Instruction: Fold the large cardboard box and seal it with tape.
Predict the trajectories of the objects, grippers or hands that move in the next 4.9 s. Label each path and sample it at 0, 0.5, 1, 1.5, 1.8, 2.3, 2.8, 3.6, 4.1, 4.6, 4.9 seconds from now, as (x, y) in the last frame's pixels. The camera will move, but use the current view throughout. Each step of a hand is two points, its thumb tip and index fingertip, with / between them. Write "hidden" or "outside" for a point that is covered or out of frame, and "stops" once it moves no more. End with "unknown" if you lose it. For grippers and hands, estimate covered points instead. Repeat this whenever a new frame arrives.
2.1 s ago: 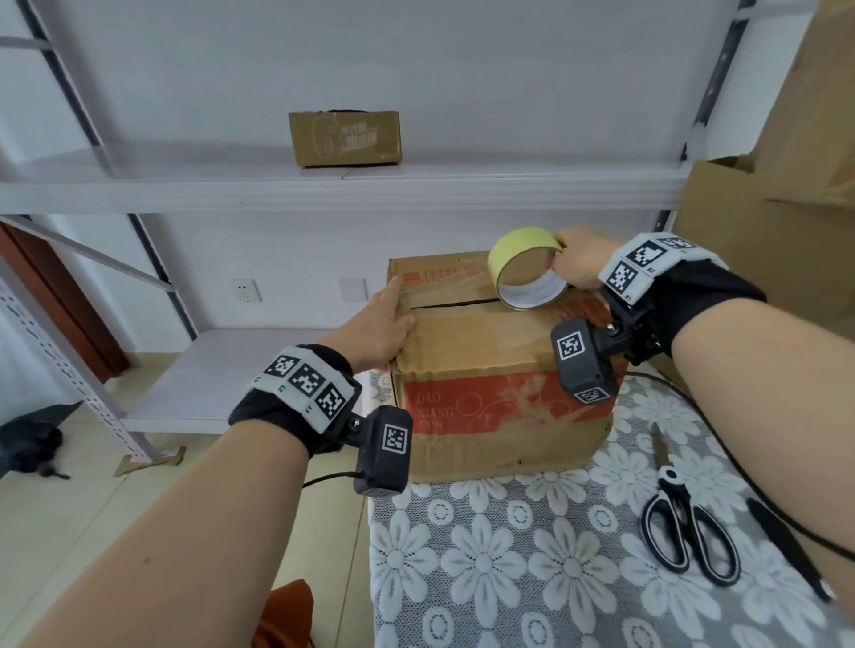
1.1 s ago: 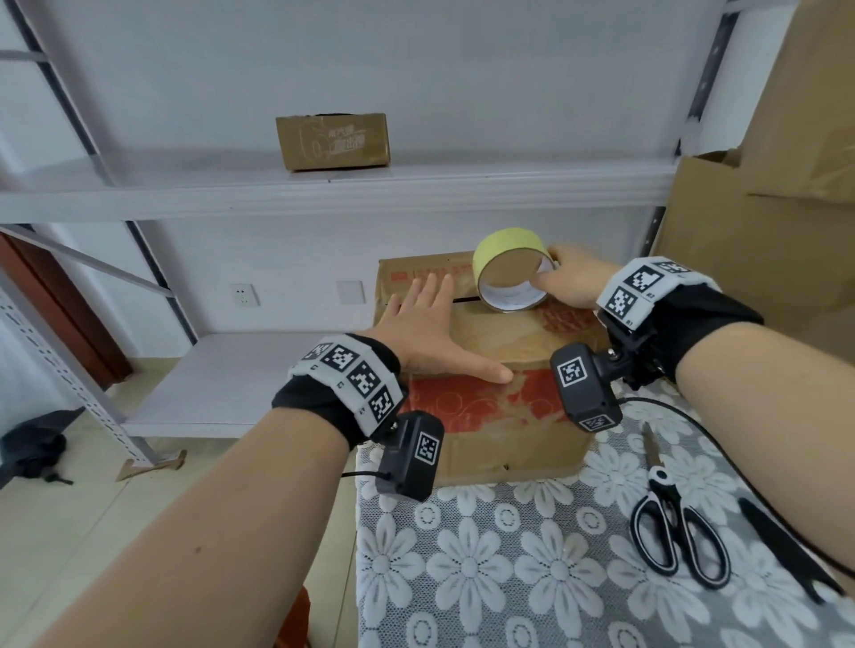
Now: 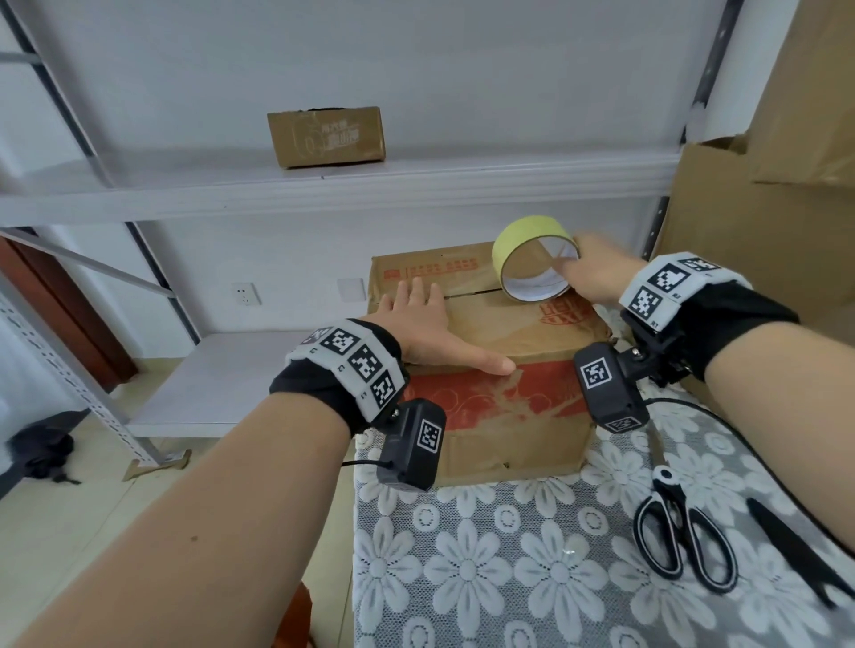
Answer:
brown cardboard box with red print: (484, 367) (485, 363) (480, 361) (485, 358) (485, 360) (480, 360) (483, 358) (484, 355) stops
yellow tape roll: (534, 258) (532, 259) (522, 257) (546, 255) (545, 255) (535, 257) (552, 249) (556, 248) (557, 246) (564, 243) (581, 243)
left hand: (511, 370)/(435, 285) (534, 369)/(455, 281) (551, 370)/(472, 280) (552, 372)/(472, 282) (554, 373)/(480, 281) (571, 379)/(496, 278) (569, 375)/(495, 276) (579, 378)/(523, 273) (587, 375)/(525, 273) (592, 365)/(523, 266) (594, 365)/(520, 266)
right hand: (557, 260)/(561, 266) (567, 250)/(567, 261) (537, 268)/(546, 274) (568, 253)/(559, 255) (572, 269)/(559, 268) (561, 266)/(553, 261) (581, 246)/(565, 227) (568, 270)/(562, 268) (571, 265)/(560, 270) (578, 246)/(566, 253) (591, 251)/(576, 257)

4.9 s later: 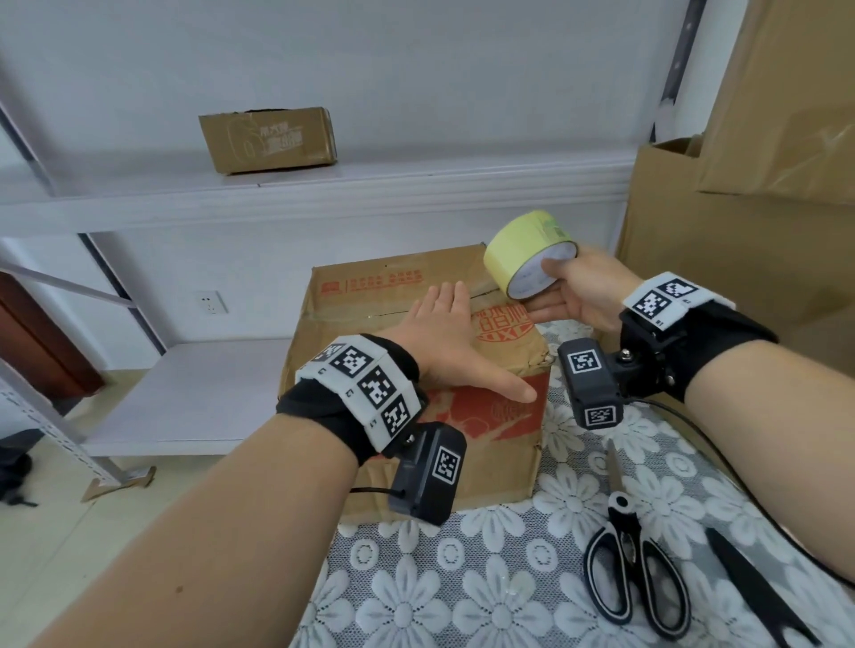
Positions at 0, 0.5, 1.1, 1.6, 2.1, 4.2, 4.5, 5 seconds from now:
brown cardboard box with red print: (418, 377) (417, 377) (419, 375) (418, 375) (418, 373) (425, 349) (437, 374) (442, 371)
yellow tape roll: (529, 255) (547, 279) (547, 289) (547, 299) (549, 331) (434, 261) stops
left hand: (531, 396)/(461, 281) (530, 395)/(466, 284) (539, 393)/(486, 284) (558, 391)/(496, 281) (558, 395)/(516, 292) (362, 370)/(388, 394) (381, 332)/(351, 300) (441, 362)/(443, 313)
right hand: (538, 264)/(526, 270) (547, 294)/(532, 306) (552, 310)/(542, 314) (544, 326)/(547, 347) (558, 362)/(553, 373) (443, 338)/(355, 307) (453, 307)/(417, 307) (628, 302)/(577, 303)

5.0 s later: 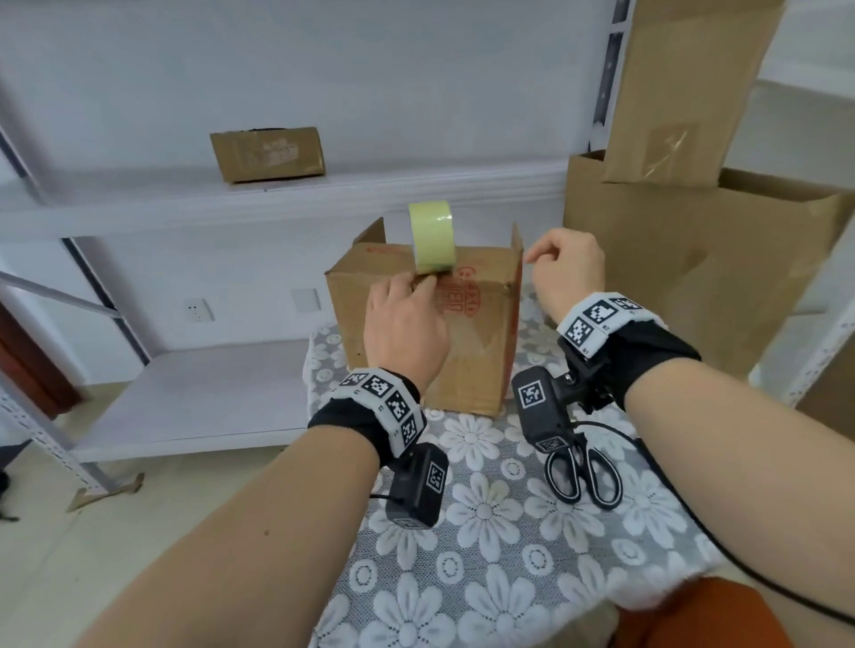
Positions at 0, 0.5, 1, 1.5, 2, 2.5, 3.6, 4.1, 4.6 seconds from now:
yellow tape roll: (432, 236) (432, 236) (432, 236) (432, 236) (432, 236) (420, 221) (402, 219) (402, 218) (399, 213)
black and white scissors: (583, 468) (571, 443) (560, 420) (544, 338) (523, 293) (525, 280) (512, 265) (480, 264) (476, 264)
left hand: (430, 312)/(430, 276) (449, 310)/(438, 313) (450, 318)/(428, 344) (443, 298)/(440, 305) (440, 275)/(414, 261) (446, 239)/(420, 244) (419, 234)/(394, 245) (415, 233)/(394, 245) (413, 229)/(390, 241)
right hand: (560, 257)/(526, 260) (560, 420)/(569, 408) (555, 437)/(567, 422) (515, 332)/(535, 324) (500, 318)/(529, 288) (533, 290)/(530, 265) (523, 281)/(528, 268) (478, 280)/(496, 268) (475, 298)/(489, 265)

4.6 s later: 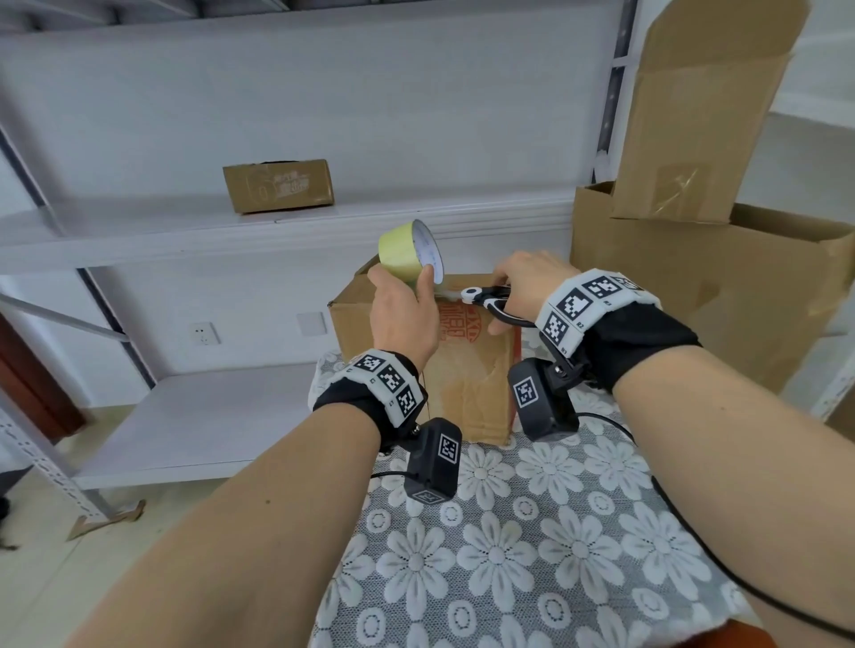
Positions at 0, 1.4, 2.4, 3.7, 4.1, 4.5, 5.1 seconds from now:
yellow tape roll: (410, 253) (411, 257) (403, 252) (411, 248) (403, 249) (388, 244) (454, 367)
black and white scissors: (485, 298) (499, 301) (494, 292) (495, 290) (483, 291) (503, 272) (568, 371)
left hand: (423, 265)/(400, 276) (410, 262)/(393, 279) (400, 263)/(385, 275) (411, 256)/(392, 270) (405, 260)/(388, 274) (383, 257)/(373, 274) (429, 362)/(442, 368)
right hand: (485, 334)/(499, 299) (492, 334)/(508, 297) (490, 328)/(504, 292) (484, 327)/(511, 300) (481, 326)/(510, 296) (488, 294)/(525, 287) (573, 348)/(590, 394)

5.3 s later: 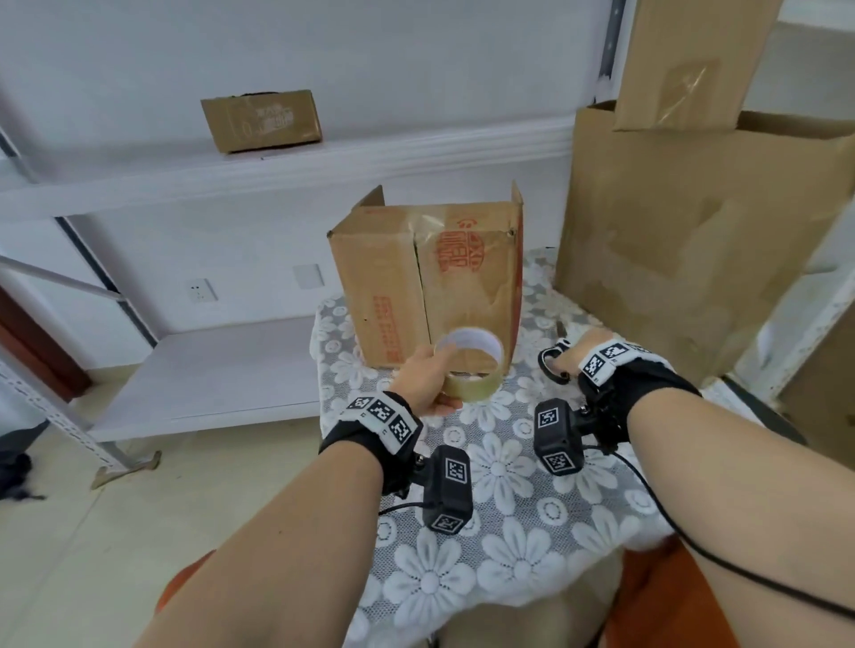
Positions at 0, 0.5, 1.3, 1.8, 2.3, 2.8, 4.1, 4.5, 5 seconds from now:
brown cardboard box with red print: (427, 283) (427, 283) (426, 280) (433, 289) (432, 289) (438, 259) (459, 285) stops
yellow tape roll: (470, 363) (453, 400) stops
black and white scissors: (556, 355) hidden hidden (526, 365) (526, 365) (526, 365) (526, 365) (551, 369) (573, 373)
left hand: (458, 346)/(455, 358) (389, 315)/(380, 303) (384, 268)/(390, 237) (402, 288)/(410, 251) (399, 255)/(367, 249) (378, 271)/(317, 253) (417, 368)/(404, 379) (452, 339)/(426, 353) (559, 384)/(536, 360)
right hand: (554, 364)/(575, 353) (539, 259)/(541, 287) (429, 277)/(408, 239) (434, 249)/(434, 243) (493, 196)/(543, 211) (551, 215)/(533, 222) (536, 320)/(537, 317) (528, 333)/(536, 336) (641, 401)/(640, 406)

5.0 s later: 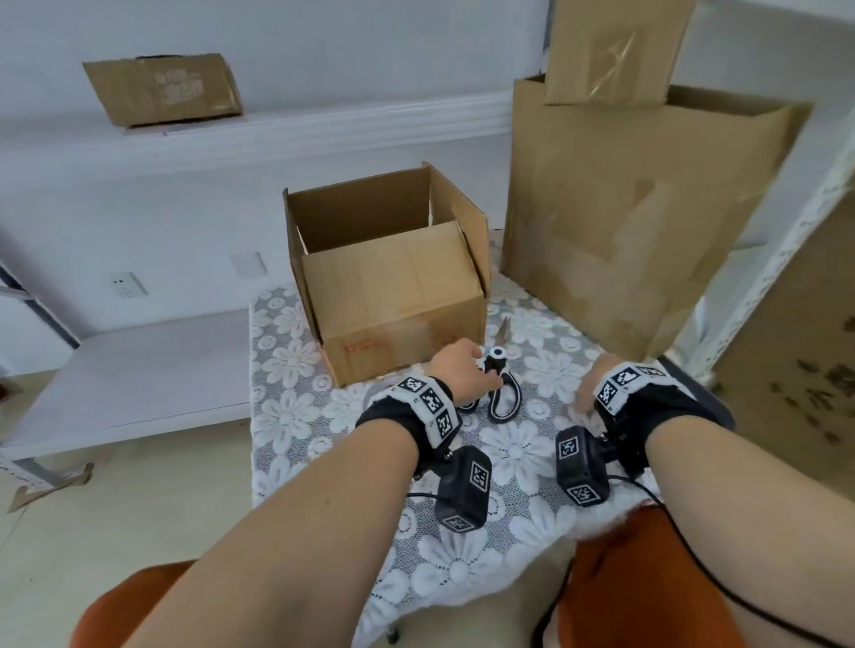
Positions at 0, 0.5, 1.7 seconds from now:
black and white scissors: (497, 375) (488, 360) (469, 359)
black scissor sheath: hidden (537, 366) (541, 326)
left hand: (500, 376)/(478, 351) (479, 402)/(460, 366) (436, 400)/(454, 363)
right hand: (581, 388)/(581, 393) (539, 345)/(536, 342) (567, 310)/(563, 298)

